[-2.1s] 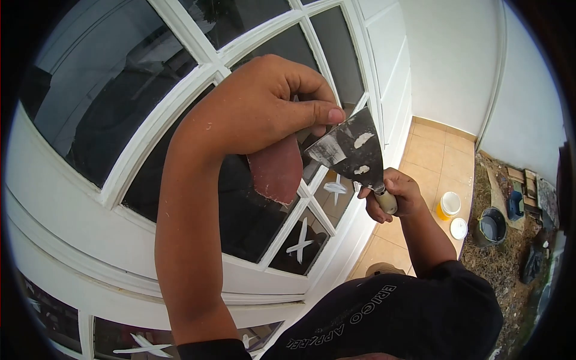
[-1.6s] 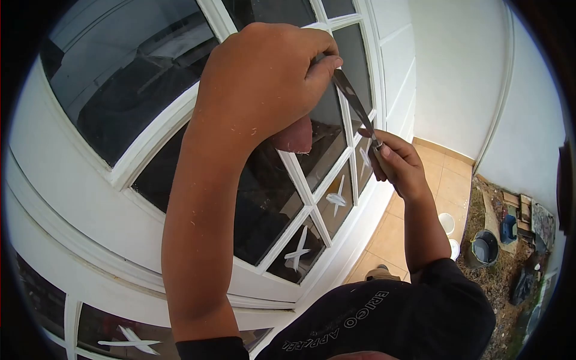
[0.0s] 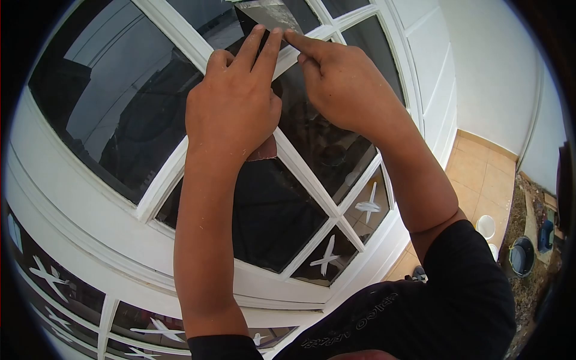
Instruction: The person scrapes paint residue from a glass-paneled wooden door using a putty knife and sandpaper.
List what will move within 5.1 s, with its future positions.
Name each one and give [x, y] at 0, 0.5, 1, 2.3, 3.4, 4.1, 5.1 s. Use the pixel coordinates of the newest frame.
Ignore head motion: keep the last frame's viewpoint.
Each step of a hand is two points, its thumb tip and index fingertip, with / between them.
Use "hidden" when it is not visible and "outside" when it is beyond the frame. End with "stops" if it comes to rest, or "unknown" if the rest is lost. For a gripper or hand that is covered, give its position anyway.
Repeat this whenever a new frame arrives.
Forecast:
metal putty knife: [281, 24] [274, 18] [272, 17] [265, 23] [274, 14] hidden [444, 205]
left hand: [258, 92]/[280, 34] [258, 89]/[280, 33] [257, 92]/[278, 34] [253, 88]/[272, 33] [263, 89]/[282, 37] [414, 272]/[403, 244] [244, 14]/outside
right hand: [310, 62]/[298, 37] [305, 58]/[291, 37] [305, 59]/[293, 35] [283, 79]/[287, 44] [301, 56]/[289, 29] [465, 265]/[469, 252] [453, 220]/[449, 207]

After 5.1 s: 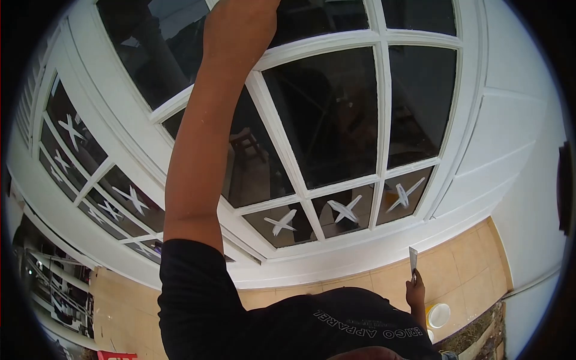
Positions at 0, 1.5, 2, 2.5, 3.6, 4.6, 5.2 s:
metal putty knife: [414, 265] hidden [419, 291] hidden [411, 231] [345, 301] [392, 261]
reddish-brown sandpaper piece: hidden [280, 79] [263, 4] [315, 264] [365, 254] [324, 277] [317, 264]
left hand: outside [265, 97]/[275, 88] [272, 40]/[281, 29] [319, 267]/[313, 265] [359, 250]/[363, 248] [315, 272]/[325, 268] [309, 262]/[313, 255]
right hand: [409, 283]/[416, 270] [427, 280]/[430, 274] [430, 297]/[432, 295] [417, 315]/[420, 313] [418, 248]/[415, 238] [362, 308]/[359, 304] [404, 276]/[397, 267]

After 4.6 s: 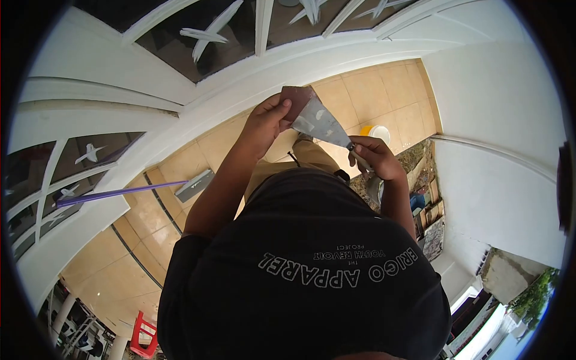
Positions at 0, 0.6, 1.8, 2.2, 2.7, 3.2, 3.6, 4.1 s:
metal putty knife: [329, 131] [383, 78] hidden hidden hidden hidden hidden hidden
reddish-brown sandpaper piece: [295, 103] [280, 85] hidden hidden hidden hidden hidden hidden
left hand: [280, 97]/[290, 90] [266, 84]/[269, 73] unknown
right hand: [359, 140]/[348, 133] [401, 99]/[389, 87] unknown

